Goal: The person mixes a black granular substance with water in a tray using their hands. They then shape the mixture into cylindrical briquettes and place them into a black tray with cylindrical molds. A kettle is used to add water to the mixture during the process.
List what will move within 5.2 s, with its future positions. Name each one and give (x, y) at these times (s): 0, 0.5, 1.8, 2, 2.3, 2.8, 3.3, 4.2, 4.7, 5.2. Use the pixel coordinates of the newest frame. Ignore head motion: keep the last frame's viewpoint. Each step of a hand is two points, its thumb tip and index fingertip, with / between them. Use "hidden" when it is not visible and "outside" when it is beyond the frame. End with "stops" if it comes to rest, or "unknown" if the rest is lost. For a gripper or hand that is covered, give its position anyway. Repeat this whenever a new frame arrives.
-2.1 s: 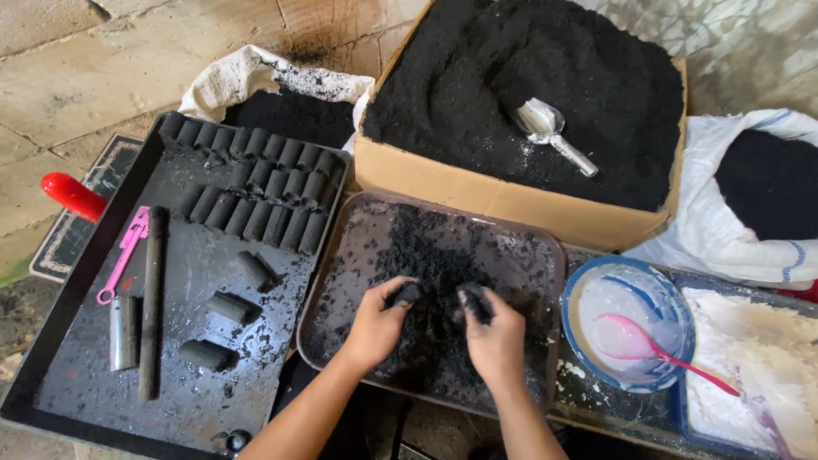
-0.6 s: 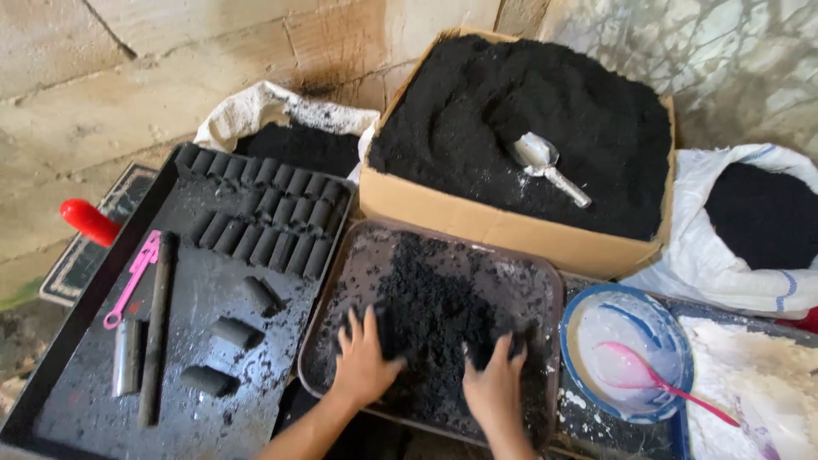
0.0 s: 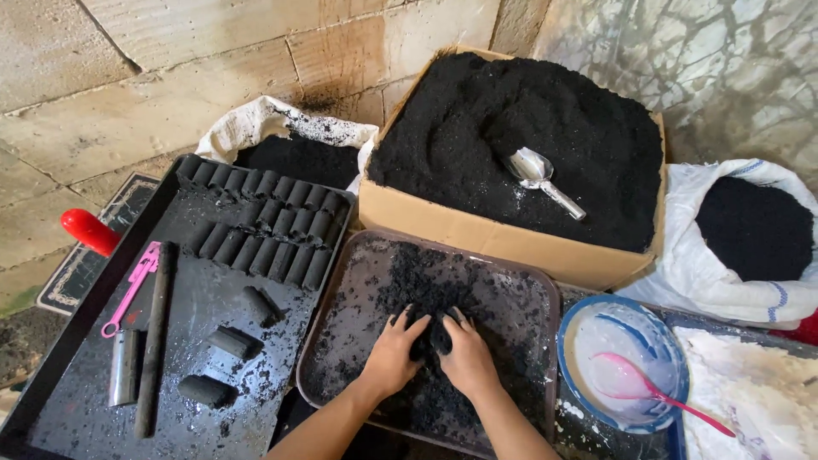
left hand: (421, 358)/(428, 314) (418, 371)/(434, 328) (402, 363)/(429, 327) (408, 367)/(429, 325) (419, 397)/(376, 339) (435, 365)/(440, 308) (427, 345)/(436, 304) (428, 320)/(431, 297) (390, 383)/(422, 301) (414, 345)/(438, 302)
right hand: (440, 352)/(442, 314) (442, 368)/(442, 329) (461, 355)/(467, 327) (452, 373)/(449, 335) (462, 395)/(484, 369) (442, 353)/(452, 311) (446, 345)/(446, 307) (494, 337)/(483, 316) (469, 398)/(459, 318) (455, 343)/(442, 311)

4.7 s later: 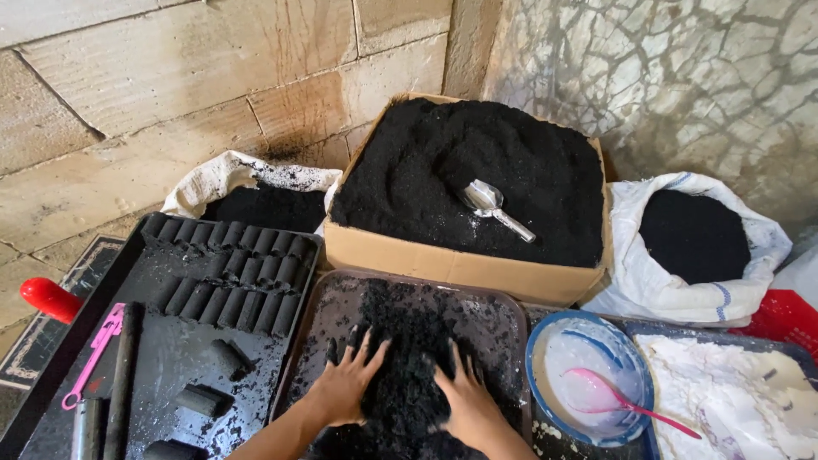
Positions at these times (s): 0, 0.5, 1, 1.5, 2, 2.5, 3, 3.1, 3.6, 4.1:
left hand: (361, 427)/(388, 340) (385, 384)/(405, 338) (379, 359)/(381, 342) (391, 393)/(393, 314) (381, 430)/(407, 345) (393, 371)/(404, 343) (396, 361)/(400, 326) (391, 361)/(402, 317) (387, 381)/(357, 323) (400, 409)/(401, 347)
right hand: (438, 433)/(423, 353) (425, 378)/(411, 347) (437, 363)/(437, 329) (407, 349)/(431, 316) (424, 426)/(416, 354) (434, 376)/(436, 336) (425, 363)/(433, 330) (421, 377)/(424, 334) (418, 371)/(449, 351) (403, 392)/(414, 350)

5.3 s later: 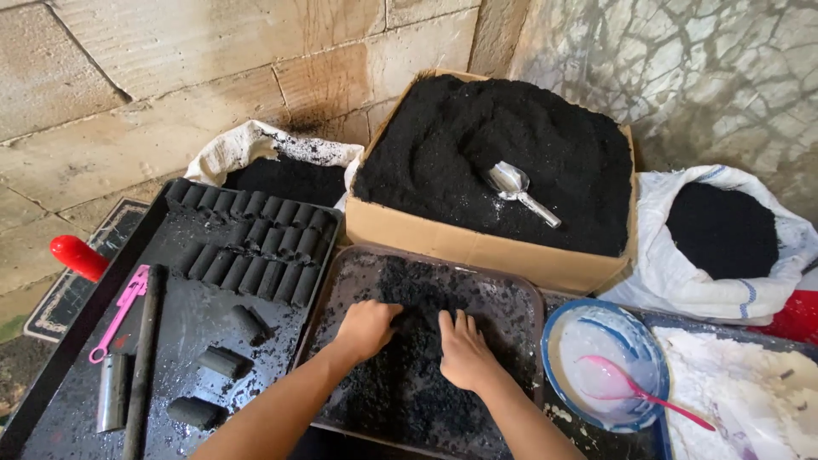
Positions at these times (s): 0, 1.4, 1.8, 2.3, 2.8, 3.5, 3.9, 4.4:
left hand: (391, 325)/(398, 316) (406, 378)/(420, 318) (396, 328)/(422, 305) (397, 319)/(413, 298) (392, 328)/(408, 304) (396, 356)/(414, 330) (394, 321)/(393, 298) (403, 332)/(426, 319)
right hand: (454, 354)/(440, 319) (430, 367)/(427, 328) (454, 343)/(440, 308) (447, 332)/(446, 307) (447, 338)/(445, 316) (448, 358)/(450, 331) (448, 324)/(460, 355) (451, 336)/(466, 313)

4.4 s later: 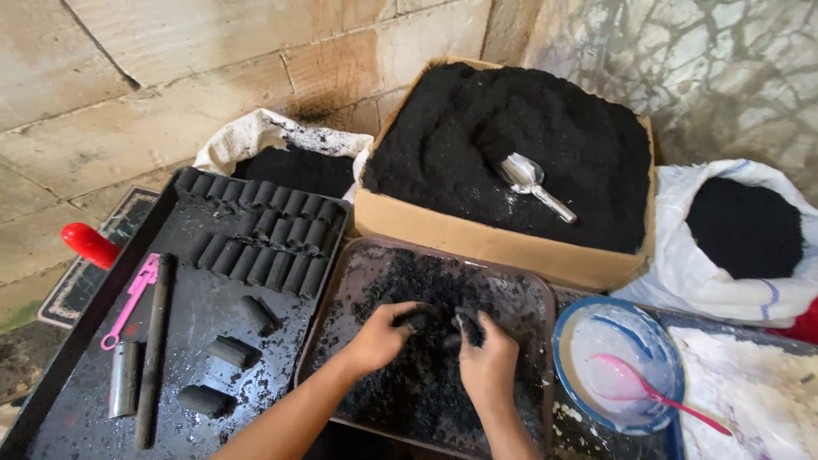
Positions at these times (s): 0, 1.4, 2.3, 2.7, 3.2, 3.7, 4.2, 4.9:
blue bowl of white paste: (619, 365) (619, 365) (619, 365) (619, 365) (619, 365) (618, 363) (625, 371) (587, 338)
pink plastic spoon: (656, 394) (656, 394) (656, 394) (656, 394) (656, 394) (656, 394) (656, 402) (623, 365)
left hand: (413, 327)/(435, 314) (413, 338)/(417, 303) (466, 318)/(469, 298) (438, 311)/(432, 299) (482, 322)/(485, 300) (583, 310)/(584, 295) (598, 324)/(601, 299) (523, 316)/(519, 319)
right hand: (461, 332)/(477, 309) (456, 362)/(476, 332) (469, 377)/(484, 360) (489, 400)/(482, 356) (497, 411)/(495, 386) (726, 451)/(729, 430) (714, 449)/(712, 413) (659, 414)/(663, 405)

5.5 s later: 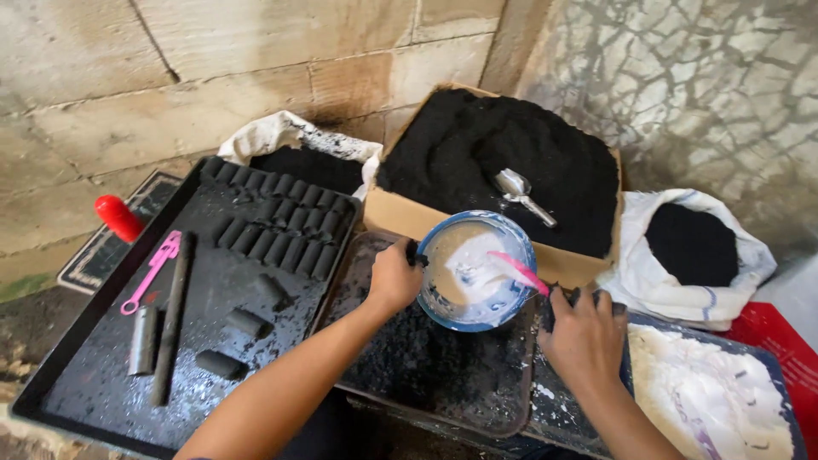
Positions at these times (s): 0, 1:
blue bowl of white paste: (476, 271) (451, 250)
pink plastic spoon: (527, 273) (473, 284)
left hand: (412, 263)/(419, 258) (395, 252)/(393, 244)
right hand: (543, 332)/(557, 286) (481, 323)/(490, 306)

